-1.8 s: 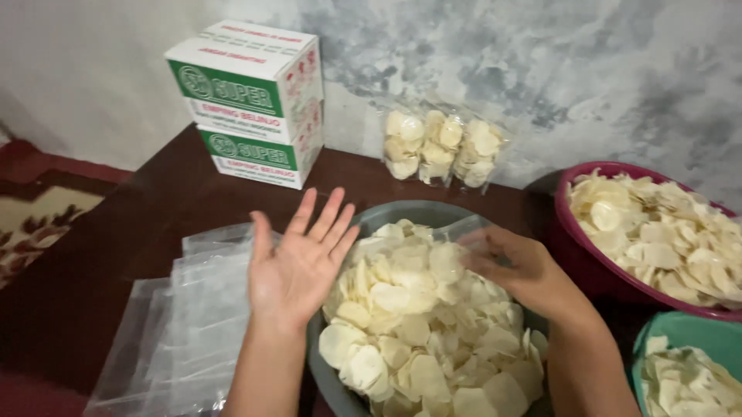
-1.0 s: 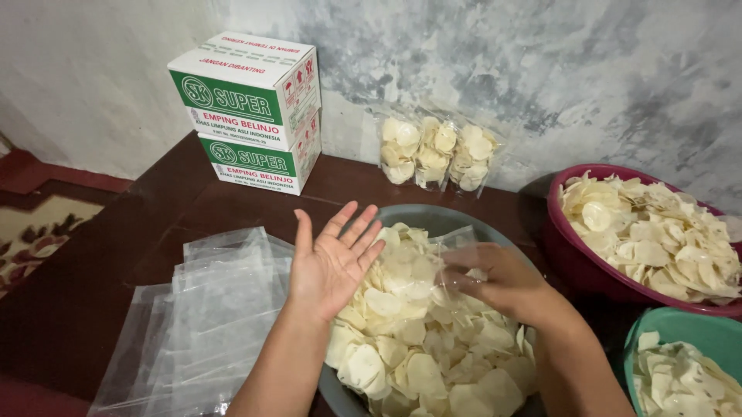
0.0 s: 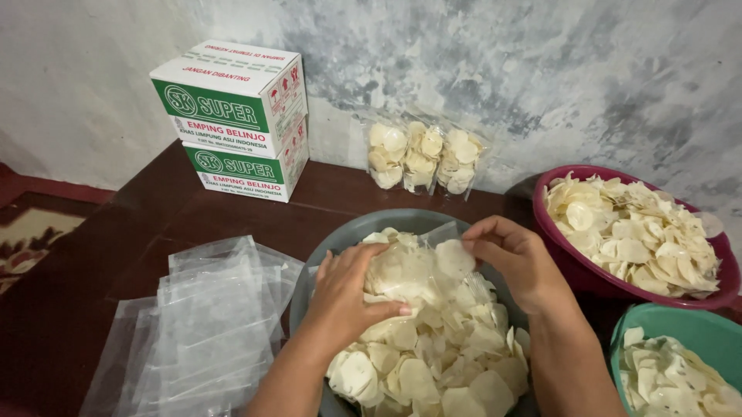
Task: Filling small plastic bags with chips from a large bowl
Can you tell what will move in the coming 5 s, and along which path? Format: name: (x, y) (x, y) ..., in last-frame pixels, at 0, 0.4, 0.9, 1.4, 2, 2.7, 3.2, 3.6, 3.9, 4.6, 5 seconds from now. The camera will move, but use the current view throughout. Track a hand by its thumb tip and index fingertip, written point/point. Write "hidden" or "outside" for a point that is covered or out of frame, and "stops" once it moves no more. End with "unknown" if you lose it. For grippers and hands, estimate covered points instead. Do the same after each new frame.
left hand: (408, 315)/(386, 250) (411, 310)/(386, 247) (400, 298)/(378, 247) (404, 305)/(377, 264) (378, 278)/(377, 268) (380, 274)/(381, 256) (411, 306)/(381, 240) (404, 296)/(380, 246) (405, 296)/(379, 246) (407, 304)/(383, 249) (407, 302)/(382, 247)
right hand: (473, 247)/(466, 242) (448, 271)/(447, 264) (442, 287)/(428, 275) (433, 278)/(423, 267) (444, 285)/(435, 280) (433, 294)/(413, 284) (482, 250)/(457, 245) (454, 284)/(455, 291) (441, 290)/(435, 260) (440, 294)/(427, 275) (449, 280)/(434, 280)

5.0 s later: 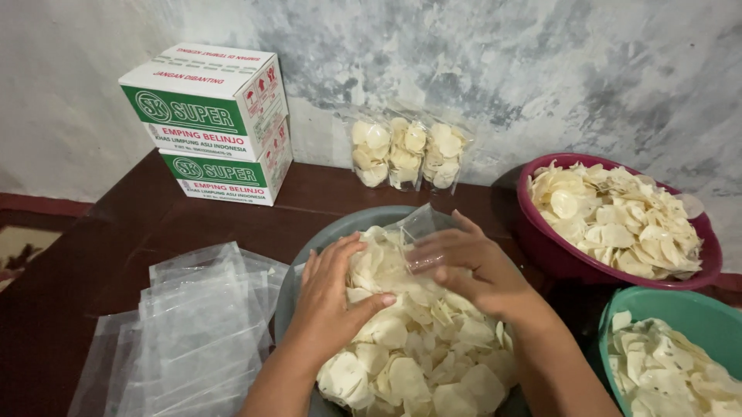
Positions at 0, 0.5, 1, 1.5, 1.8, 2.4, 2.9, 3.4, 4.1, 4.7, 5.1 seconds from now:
clear plastic bag of chips: (388, 257) (389, 263) (390, 259) (390, 260) (383, 242) (373, 243) (373, 244) (371, 252) (358, 277) (357, 283) (359, 284)
round pale chip: hidden hidden hidden hidden hidden hidden (468, 199) (393, 224) hidden hidden hidden
left hand: (393, 302)/(365, 248) (393, 293)/(367, 248) (392, 298)/(366, 249) (394, 298)/(370, 251) (375, 281)/(341, 231) (378, 278)/(331, 227) (389, 290)/(329, 225) (380, 291)/(330, 253) (378, 316)/(358, 280) (379, 320)/(364, 271) (381, 326)/(360, 256)
right hand: (431, 277)/(417, 278) (419, 313)/(435, 297) (444, 262)/(445, 262) (447, 266)/(423, 257) (523, 204)/(483, 206) (406, 286)/(387, 252) (480, 199)/(487, 164) (401, 218)/(407, 224) (360, 260)/(388, 269) (370, 239)/(359, 253) (379, 270)/(368, 275)

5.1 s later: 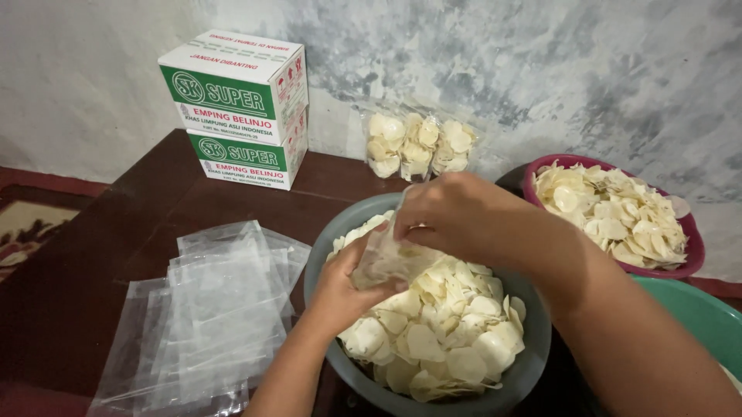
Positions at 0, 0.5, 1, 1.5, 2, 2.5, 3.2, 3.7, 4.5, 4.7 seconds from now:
clear plastic bag of chips: (390, 250) (381, 248) (390, 250) (382, 229) (387, 231) (386, 241) (385, 250) (389, 255) (380, 259) (378, 260)
round pale chip: hidden hidden hidden hidden (460, 230) (401, 244) hidden hidden hidden hidden
left hand: (405, 291)/(387, 229) (400, 283)/(384, 242) (405, 281)/(385, 230) (389, 264)/(366, 230) (393, 280)/(365, 230) (394, 281)/(372, 245) (389, 271)/(381, 245) (395, 284)/(380, 234) (408, 293)/(385, 233) (406, 297)/(381, 231)
right hand: (414, 235)/(402, 240) (395, 233)/(405, 241) (386, 225)/(388, 234) (415, 303)/(418, 263) (467, 219)/(453, 209) (397, 220)/(386, 225) (388, 244)/(387, 244) (406, 239)/(417, 252) (398, 248)/(408, 254) (388, 236)/(415, 245)

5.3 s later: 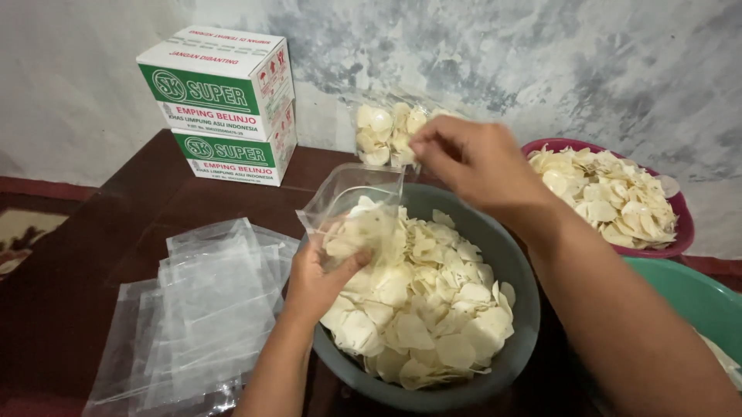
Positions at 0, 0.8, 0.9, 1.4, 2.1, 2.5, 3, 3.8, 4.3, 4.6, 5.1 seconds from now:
clear plastic bag of chips: (357, 222) (380, 239) (377, 242) (368, 242) (364, 253) (365, 249) (363, 247) (361, 251) (386, 231) (394, 218) (371, 215)
left hand: (381, 258)/(354, 224) (389, 290)/(371, 227) (390, 289)/(368, 230) (391, 288)/(370, 231) (390, 289)/(366, 228) (394, 292)/(369, 224) (390, 288)/(369, 228) (397, 290)/(360, 210) (406, 264)/(379, 203) (404, 241)/(377, 204) (388, 241)/(360, 211)
right hand: (415, 161)/(408, 158) (456, 187)/(452, 191) (419, 215)/(413, 214) (402, 219)/(410, 225) (391, 248)/(363, 244) (398, 251)/(377, 255) (381, 247)/(363, 246) (381, 242)/(377, 256) (421, 206)/(391, 214) (470, 124)/(439, 117) (428, 238)/(428, 234)

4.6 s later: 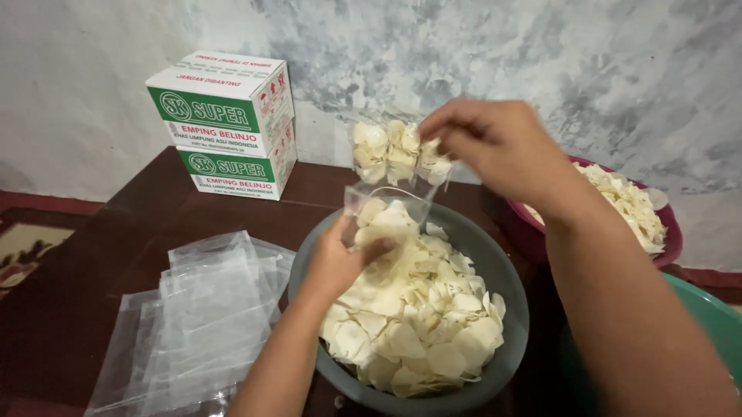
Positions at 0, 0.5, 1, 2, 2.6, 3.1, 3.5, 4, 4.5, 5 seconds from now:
clear plastic bag of chips: (386, 227) (363, 224) (371, 229) (379, 244) stops
left hand: (395, 249)/(370, 214) (380, 248)/(353, 221) (381, 256)/(349, 223) (399, 284)/(373, 226) (402, 284)/(368, 226) (404, 287)/(368, 218) (401, 284)/(370, 230) (398, 290)/(364, 218) (392, 281)/(362, 222) (396, 283)/(368, 223)
right hand: (450, 138)/(422, 132) (421, 247)/(422, 243) (448, 280)/(446, 264) (401, 213)/(402, 213) (402, 210)/(408, 222) (426, 221)/(432, 241) (401, 212)/(405, 219) (402, 224)/(420, 228) (407, 207)/(401, 210) (411, 230)/(413, 225)

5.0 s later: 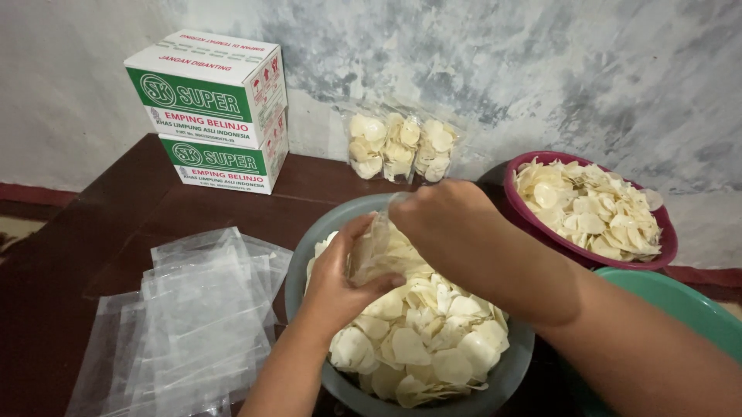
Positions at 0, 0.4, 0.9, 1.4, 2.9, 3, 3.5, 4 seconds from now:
clear plastic bag of chips: (383, 246) (383, 237) (374, 237) (398, 216) (418, 237) (423, 240) (436, 239) (431, 238)
left hand: (404, 285)/(374, 220) (402, 275)/(371, 217) (368, 238)/(353, 200) (397, 201)/(387, 168) (439, 273)/(423, 205) (439, 274)/(425, 208) (444, 273)/(427, 215) (441, 272)/(423, 214)
right hand: (422, 230)/(424, 225) (410, 214)/(425, 215) (429, 188)/(413, 159) (433, 208)/(425, 187) (462, 232)/(456, 230) (469, 253)/(453, 234) (476, 228)/(468, 212) (474, 212)/(465, 204)

